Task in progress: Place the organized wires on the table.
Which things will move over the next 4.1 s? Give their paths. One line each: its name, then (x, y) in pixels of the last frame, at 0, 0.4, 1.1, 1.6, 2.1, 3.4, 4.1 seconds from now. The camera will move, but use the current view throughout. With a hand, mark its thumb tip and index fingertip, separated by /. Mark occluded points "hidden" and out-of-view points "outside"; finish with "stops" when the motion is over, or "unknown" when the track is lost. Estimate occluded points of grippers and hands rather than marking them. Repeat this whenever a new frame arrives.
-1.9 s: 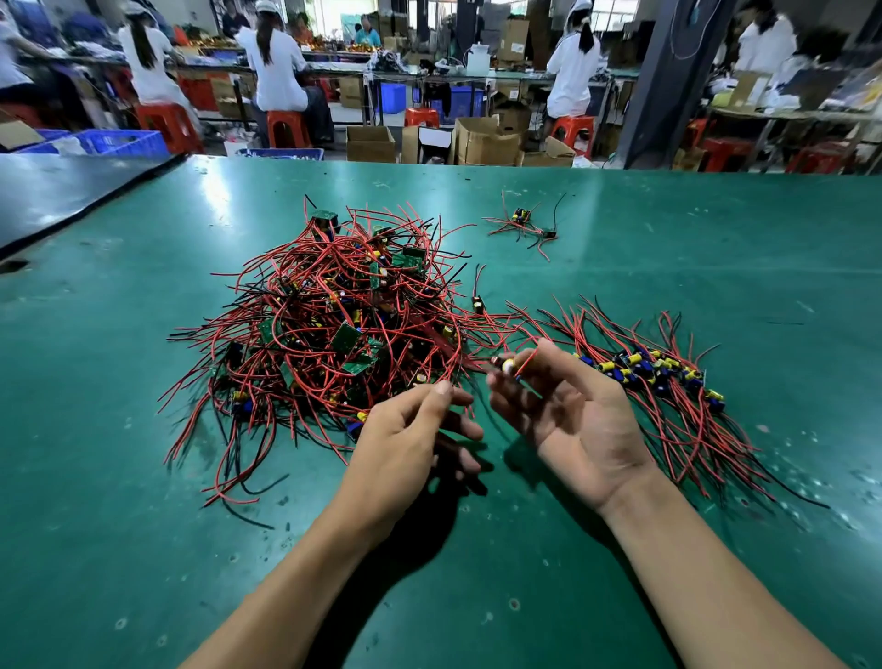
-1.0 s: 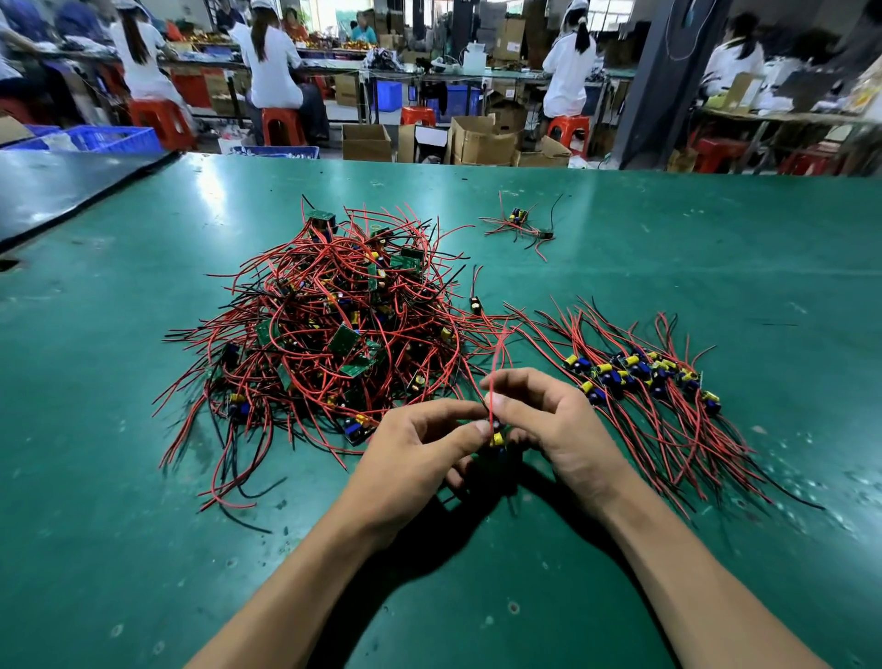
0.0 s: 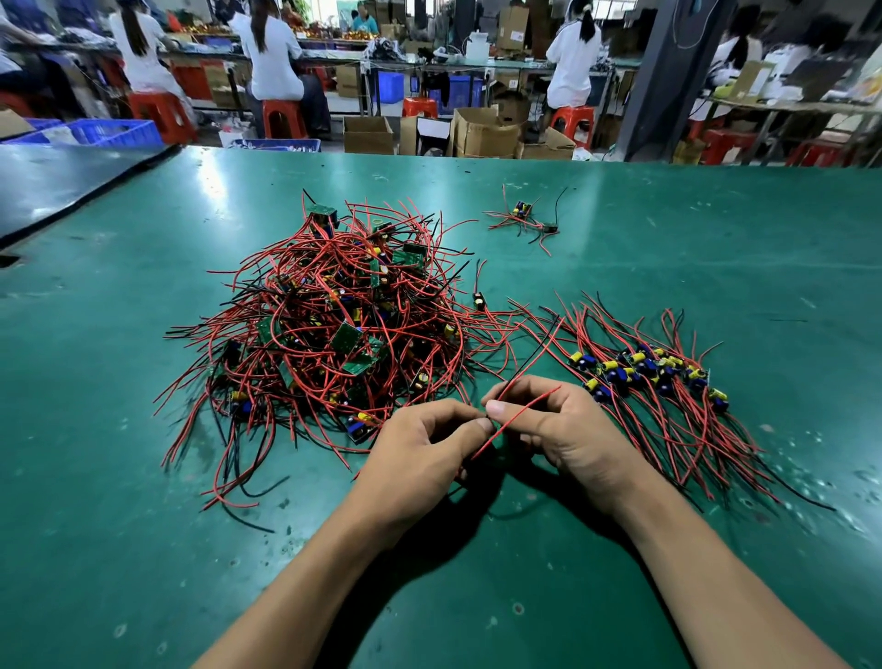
small circuit board with red and black wires: (473, 444) (463, 441) (461, 448) (463, 458) (457, 449) (458, 402) (496, 391)
left hand: (488, 421)/(495, 436) (478, 418)/(487, 431) (473, 425)/(480, 440) (473, 435)/(482, 455) (471, 419)/(479, 434) (452, 359)/(434, 393) (511, 429)/(479, 408)
right hand: (486, 412)/(484, 408) (473, 408)/(467, 411) (509, 368)/(501, 367) (550, 345)/(541, 356) (461, 406)/(453, 424) (437, 438)/(465, 443) (509, 365)/(492, 380)

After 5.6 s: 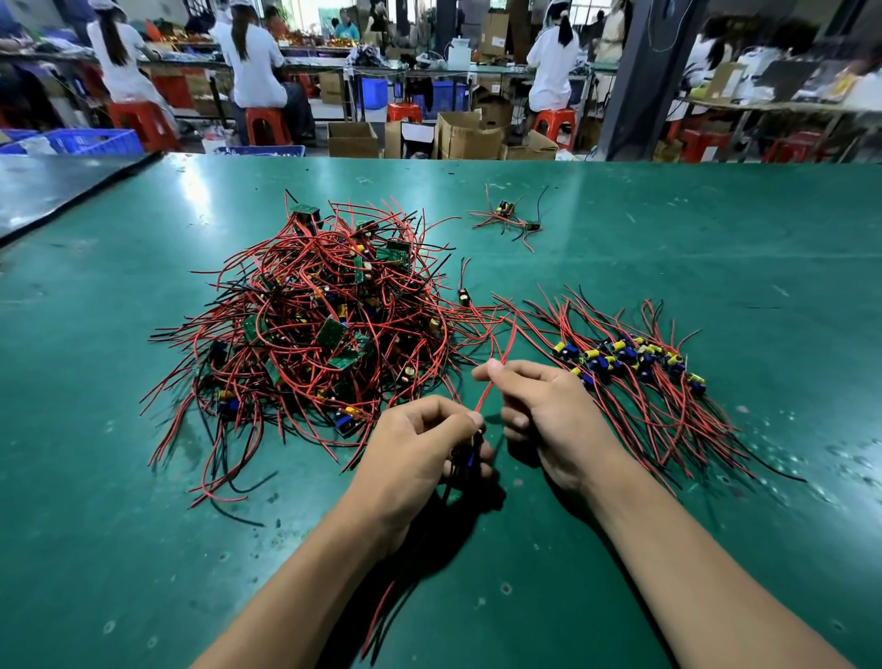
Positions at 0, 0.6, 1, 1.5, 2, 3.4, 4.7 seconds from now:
small circuit board with red and black wires: (467, 450) (460, 447) (463, 452) (466, 463) (470, 446) (579, 357) (579, 357)
small circuit board with red and black wires: (407, 377) (407, 377) (407, 377) (407, 377) (407, 377) (407, 377) (512, 416)
left hand: (478, 420)/(481, 434) (472, 415)/(482, 427) (476, 423)/(483, 433) (483, 435)/(490, 445) (469, 406)/(484, 424) (449, 401)/(453, 379) (510, 429)/(484, 433)
right hand: (486, 363)/(473, 380) (496, 358)/(471, 369) (482, 373)/(472, 385) (523, 344)/(528, 351) (543, 328)/(538, 358) (505, 392)/(515, 383) (489, 364)/(470, 398)

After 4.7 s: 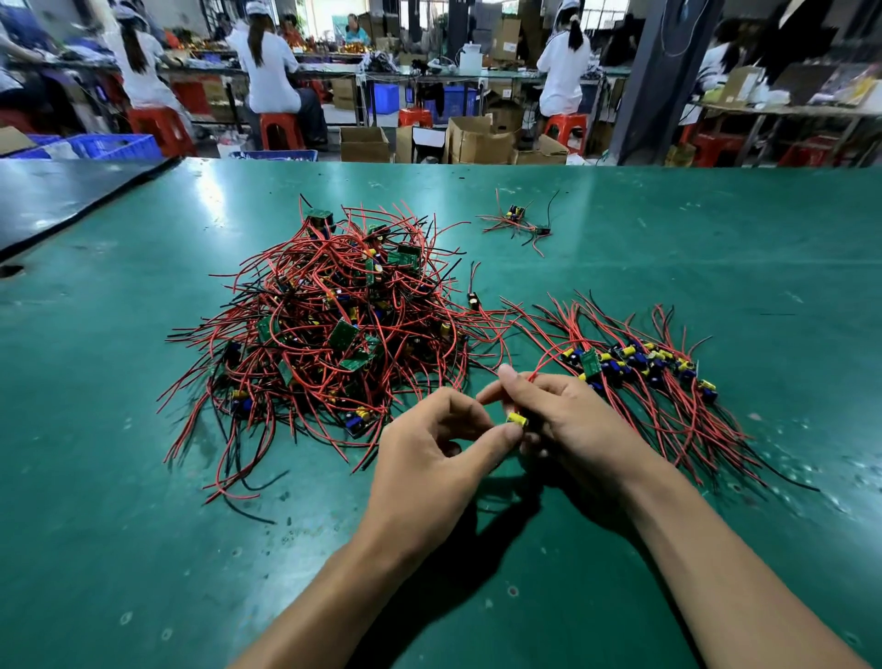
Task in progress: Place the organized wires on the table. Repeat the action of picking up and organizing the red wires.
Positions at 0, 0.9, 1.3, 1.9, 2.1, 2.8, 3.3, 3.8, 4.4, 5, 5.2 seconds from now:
small circuit board with red and black wires: (521, 419) (484, 420) (475, 429) (469, 447) (473, 449) (469, 451) (470, 460) (470, 463) (458, 389) (469, 370) (482, 384)
left hand: (519, 432)/(492, 435) (486, 415)/(490, 405) (476, 403)/(490, 412) (480, 422)/(490, 441) (484, 431)/(494, 447) (481, 430)/(486, 449) (487, 437)/(496, 460) (487, 439)/(497, 461) (456, 365)/(460, 374) (487, 402)/(453, 382) (478, 407)/(488, 400)
right hand: (498, 367)/(479, 400) (472, 388)/(460, 389) (470, 391)/(455, 392) (496, 371)/(486, 379) (514, 361)/(509, 378) (500, 372)/(487, 388) (547, 338)/(542, 375) (560, 335)/(558, 371) (466, 395)/(473, 415) (493, 356)/(487, 384) (493, 371)/(488, 390)

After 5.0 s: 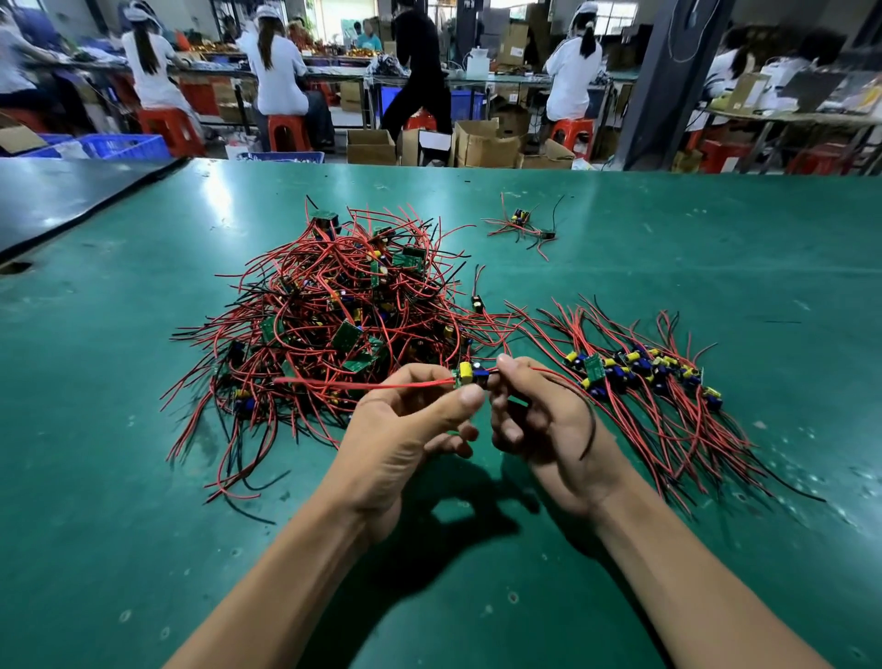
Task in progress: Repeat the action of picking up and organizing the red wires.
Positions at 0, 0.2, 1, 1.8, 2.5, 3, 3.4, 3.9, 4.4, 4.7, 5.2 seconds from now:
small circuit board with red and black wires: (473, 374) (486, 388) (497, 443) (483, 446) (484, 450) (484, 457) (484, 465) (478, 453) (482, 456) (493, 432) (539, 414)
left hand: (490, 406)/(457, 386) (481, 410)/(491, 404) (496, 433)/(488, 427) (488, 430)/(494, 435) (497, 431)/(501, 442) (493, 438)/(501, 451) (493, 445)/(502, 455) (483, 430)/(494, 441) (495, 422)/(499, 441) (432, 371)/(491, 408) (452, 378)/(494, 402)
right hand: (497, 360)/(491, 387) (497, 375)/(491, 394) (469, 399)/(471, 412) (473, 400)/(457, 404) (524, 352)/(516, 369) (557, 337)/(550, 365) (566, 335)/(568, 369) (500, 372)/(489, 393) (560, 338)/(531, 362) (529, 350)/(519, 383) (516, 393)/(524, 389)

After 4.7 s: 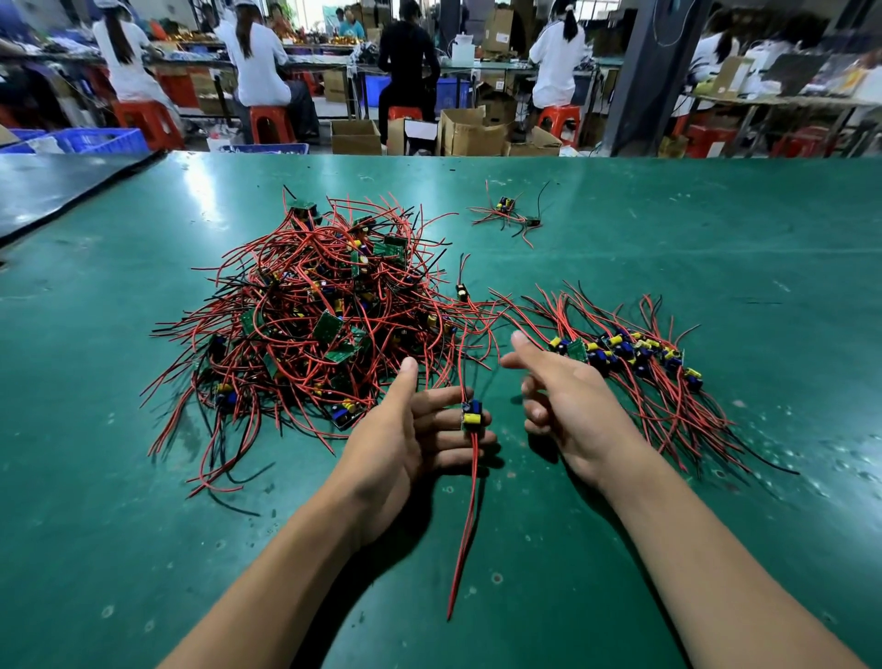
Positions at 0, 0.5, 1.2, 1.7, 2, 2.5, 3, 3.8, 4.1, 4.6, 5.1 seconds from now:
small circuit board with red and black wires: (473, 417) (519, 398) (545, 383) (564, 371) stops
small circuit board with red and black wires: hidden hidden hidden (448, 347) (471, 372) (469, 390) (461, 412) (461, 427) (448, 435) (455, 448) (445, 428)
left hand: (414, 358)/(474, 394) (433, 365)/(476, 388) (435, 405)/(434, 379) (453, 413)/(450, 426) (530, 464)/(517, 473) (454, 366)/(494, 413) (467, 395)/(469, 404) (475, 407)/(486, 412) (459, 414)/(467, 432) (473, 430)/(482, 449) (455, 408)/(469, 420)
right hand: (510, 335)/(502, 368) (499, 379)/(506, 375) (510, 384)/(517, 371) (480, 403)/(483, 358) (475, 374)/(464, 356) (478, 363)/(454, 373) (455, 385)/(444, 377) (454, 386)/(460, 390) (463, 367)/(475, 386) (531, 333)/(538, 356) (449, 381)/(441, 396)

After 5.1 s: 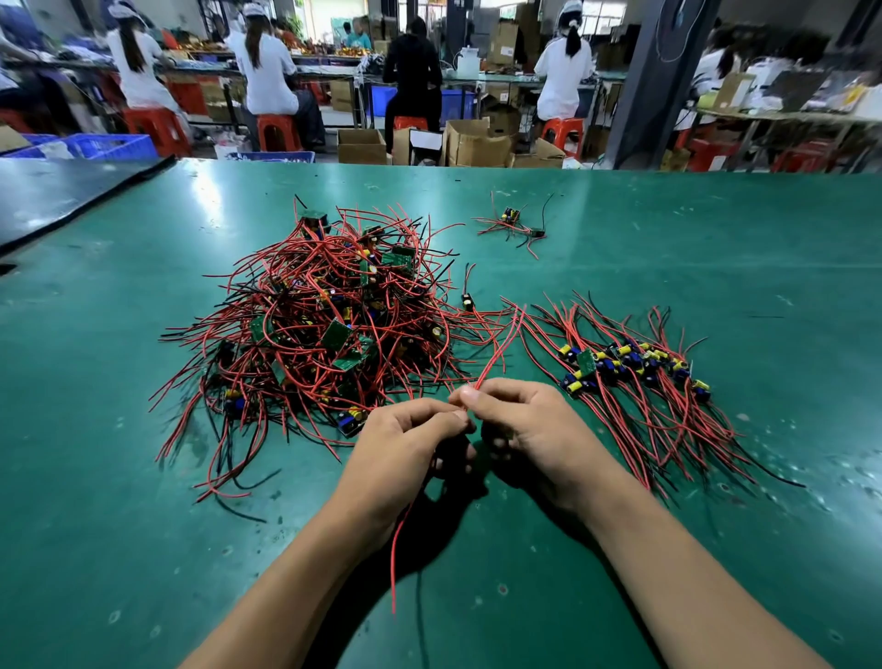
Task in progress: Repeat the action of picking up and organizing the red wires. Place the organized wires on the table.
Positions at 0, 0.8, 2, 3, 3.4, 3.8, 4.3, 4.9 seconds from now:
small circuit board with red and black wires: (452, 439) (445, 427) (477, 402) (457, 449) (478, 471) (471, 473) (478, 483) (486, 454)
left hand: (462, 419)/(476, 431) (450, 396)/(461, 409) (456, 385)/(473, 408) (469, 411)/(483, 435) (495, 444)/(503, 467) (488, 430)/(498, 458) (499, 452)/(507, 479) (453, 379)/(504, 416)
right hand: (456, 391)/(448, 406) (488, 377)/(481, 388) (473, 388)/(490, 405) (459, 389)/(454, 405) (505, 364)/(501, 369) (496, 363)/(483, 378) (507, 359)/(492, 378) (538, 327)/(493, 366)

